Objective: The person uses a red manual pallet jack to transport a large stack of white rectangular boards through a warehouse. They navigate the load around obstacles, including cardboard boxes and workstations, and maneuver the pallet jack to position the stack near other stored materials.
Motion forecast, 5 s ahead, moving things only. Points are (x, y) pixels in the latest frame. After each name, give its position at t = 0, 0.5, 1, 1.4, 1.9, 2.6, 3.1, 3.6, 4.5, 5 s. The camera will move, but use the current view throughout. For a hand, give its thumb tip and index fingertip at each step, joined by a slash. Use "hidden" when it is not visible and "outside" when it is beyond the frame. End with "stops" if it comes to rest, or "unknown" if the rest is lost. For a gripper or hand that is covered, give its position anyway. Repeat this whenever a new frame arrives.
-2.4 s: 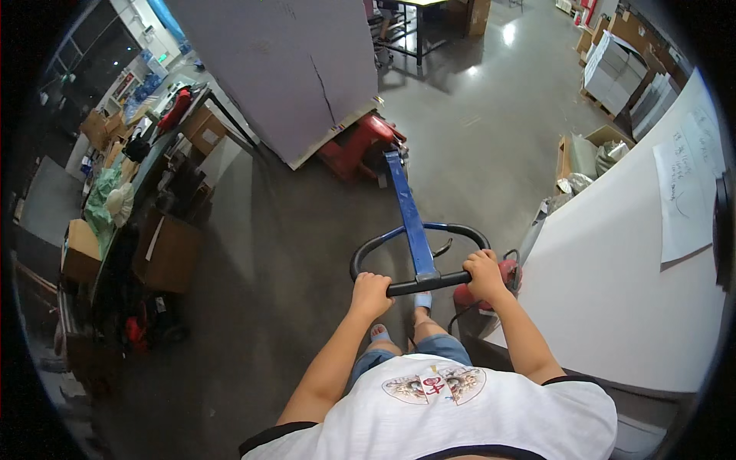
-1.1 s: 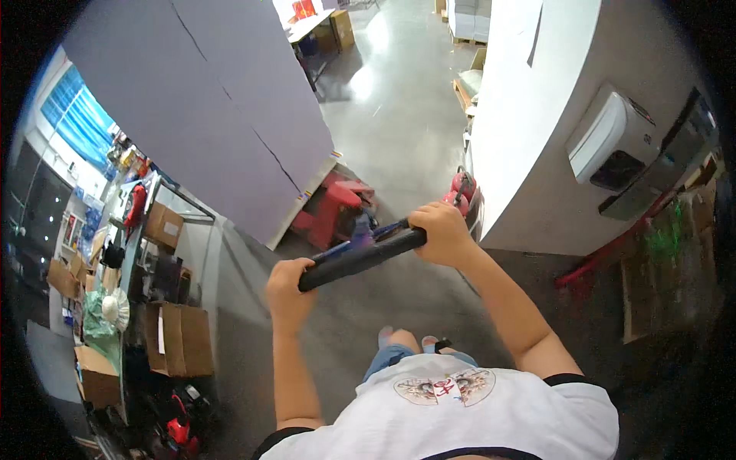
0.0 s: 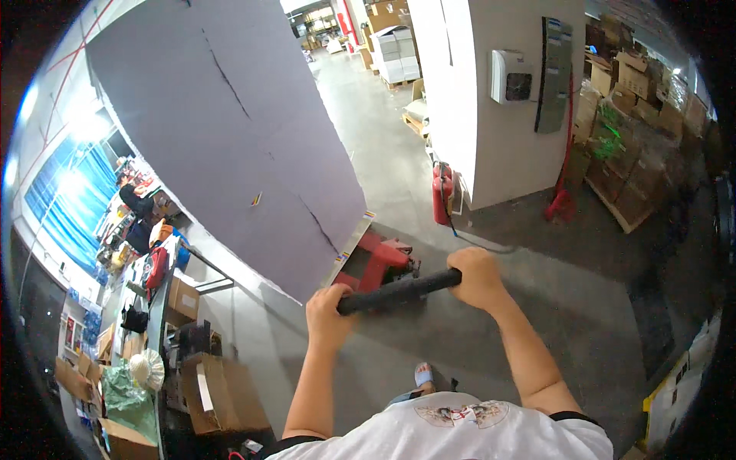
red pallet jack with blue handle: (382, 260) (401, 371) outside outside (538, 404) (567, 348) (514, 364) (403, 387) (190, 347) (167, 323)
tall stack of white boards: (236, 138) (219, 235) (269, 392) (258, 445) (445, 308) (483, 200) (392, 203) (279, 228) (148, 231) (131, 226)
left hand: (353, 308)/(349, 293) (343, 402)/(340, 392) outside outside outside outside outside (259, 450)/(239, 437) (146, 329)/(139, 321) (140, 290)/(135, 288)
right hand: (452, 279)/(455, 269) (460, 389)/(466, 384) (507, 454)/(516, 454) outside (514, 354)/(526, 345) (519, 344)/(532, 328) (432, 355)/(442, 338) (275, 332)/(273, 322) (172, 268)/(171, 264) (168, 243)/(169, 239)

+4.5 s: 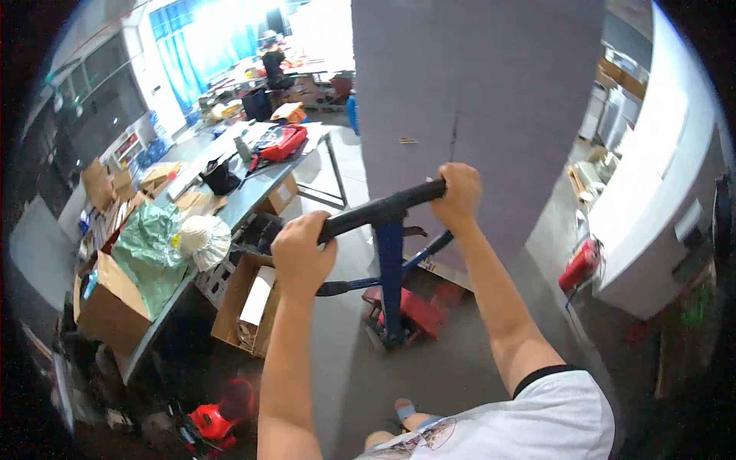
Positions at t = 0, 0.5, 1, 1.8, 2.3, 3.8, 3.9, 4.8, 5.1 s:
red pallet jack with blue handle: (405, 308) (324, 230) (297, 184) (353, 116) (369, 102) (454, 178) (452, 178) (459, 195) (462, 193)
tall stack of white boards: (466, 115) (371, 79) (347, 70) (399, 57) (410, 54) (494, 100) (492, 101) (484, 112) (486, 109)
left hand: (326, 235)/(325, 215) (314, 163)/(308, 155) (314, 127)/(313, 124) (346, 93)/(346, 87) (381, 81)/(381, 75) (433, 79)/(435, 79) (435, 81)/(437, 81) (394, 112)/(393, 105) (392, 115)/(389, 107)
right hand: (431, 180)/(442, 177) (398, 138)/(408, 135) (394, 116)/(401, 118) (394, 95)/(400, 97) (417, 90)/(417, 86) (425, 105)/(432, 102) (423, 109)/(430, 105) (432, 132)/(435, 128) (436, 127)/(440, 125)

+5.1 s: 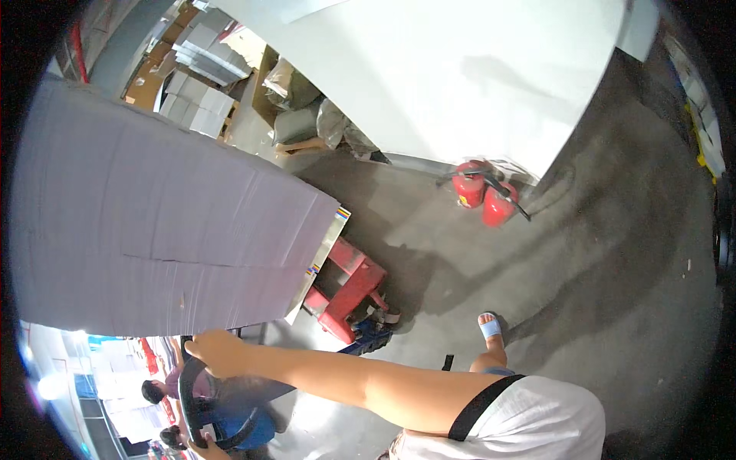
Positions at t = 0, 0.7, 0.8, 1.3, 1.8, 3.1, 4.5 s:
red pallet jack with blue handle: (353, 299) (275, 291) (263, 287) (253, 250) (246, 234) (196, 247) (199, 241)
tall stack of white boards: (173, 230) (130, 211) (128, 201) (146, 178) (147, 170) (140, 195) (153, 178)
left hand: (201, 432)/(185, 434) (152, 392)/(140, 390) (139, 376)/(131, 372) (124, 339)/(115, 339) (132, 338)/(125, 347) (123, 300)/(123, 304) (137, 277)/(140, 282)
right hand: (208, 364)/(199, 352) (154, 313)/(146, 297) (148, 323)/(140, 307) (130, 263)/(126, 247) (139, 257)/(135, 247) (141, 246)/(141, 241) (158, 236)/(158, 233)

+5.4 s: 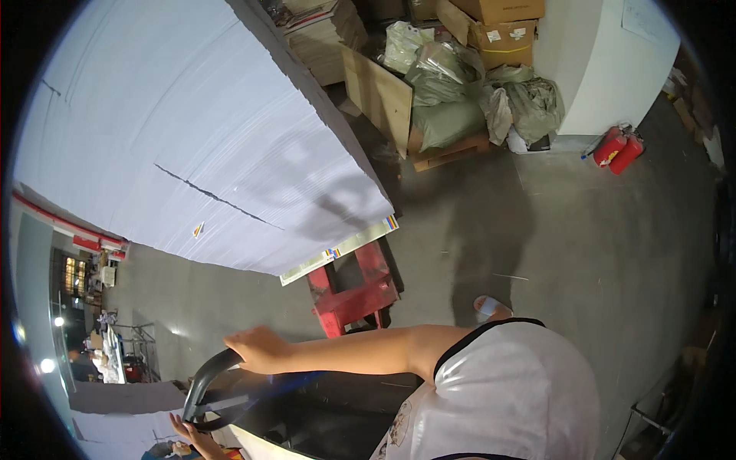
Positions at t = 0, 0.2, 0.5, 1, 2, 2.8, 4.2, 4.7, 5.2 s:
red pallet jack with blue handle: (355, 301) (353, 303) (353, 297) (353, 288) (334, 293) (327, 313) (318, 293) stops
tall stack of white boards: (195, 155) (191, 160) (195, 153) (199, 145) (233, 142) (138, 253) (250, 153) stops
left hand: (178, 423)/(170, 412) (177, 416)/(166, 402) (176, 409)/(174, 398) (183, 410)/(176, 403) (196, 391)/(185, 404) (188, 362)/(178, 365) (223, 407)/(223, 404) (182, 384)/(186, 380) (201, 431)/(204, 431)
right hand: (241, 362)/(236, 348) (244, 366)/(241, 354) (239, 353)/(237, 343) (308, 346)/(295, 329) (462, 208)/(464, 210) (350, 251)/(355, 255) unknown

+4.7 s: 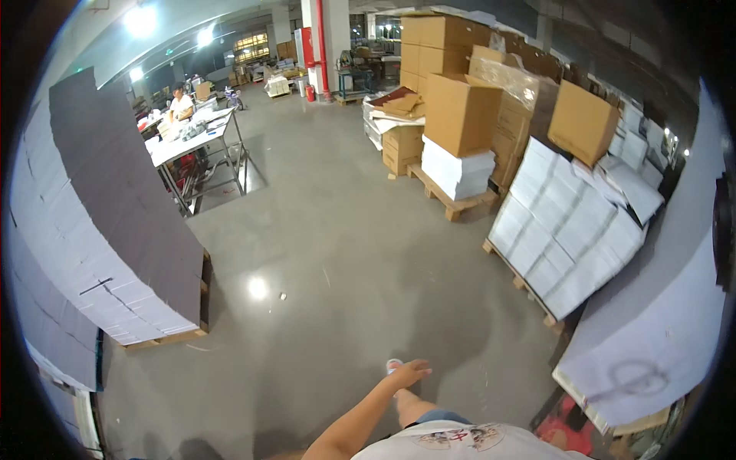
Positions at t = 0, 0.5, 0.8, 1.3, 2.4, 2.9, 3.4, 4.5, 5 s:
left hand: (428, 370)/(424, 364) (261, 355)/(263, 356) (265, 306)/(268, 310) (270, 175)/(270, 177) (275, 134)/(275, 137) (274, 135)/(273, 136) (298, 125)/(299, 126) (301, 120)/(302, 122) (301, 120)/(300, 121)
right hand: (588, 413)/(580, 417) (368, 226)/(368, 227) (352, 219)/(355, 222) (360, 195)/(361, 199) (321, 123)/(322, 126) (308, 130)/(310, 131) (293, 130)/(293, 133) (318, 130)/(317, 133) (344, 108)/(344, 109)

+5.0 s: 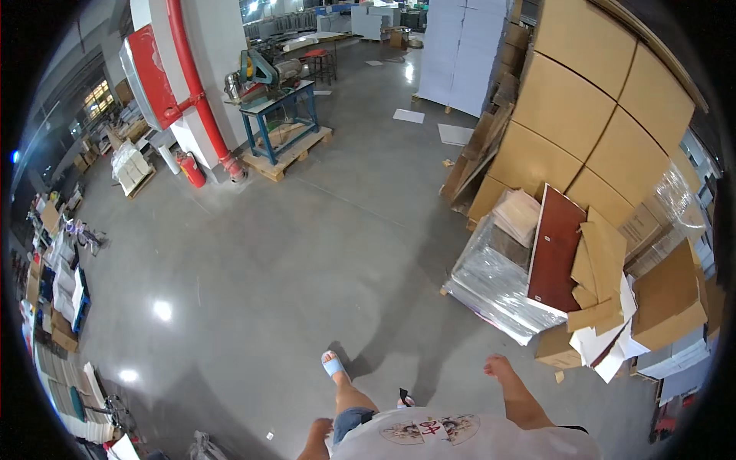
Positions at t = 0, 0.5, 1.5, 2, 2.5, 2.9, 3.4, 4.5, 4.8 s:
left hand: (330, 419)/(332, 423) (267, 308)/(268, 309) (227, 237)/(227, 240) (268, 175)/(269, 177) (300, 317)/(312, 321) (384, 342)/(386, 334) outside outside (605, 449)/(603, 448)
right hand: (487, 359)/(486, 360) (426, 327)/(426, 331) (334, 207)/(335, 212) (287, 268)/(288, 269) (253, 400)/(254, 398) (266, 423)/(267, 422) outside unknown

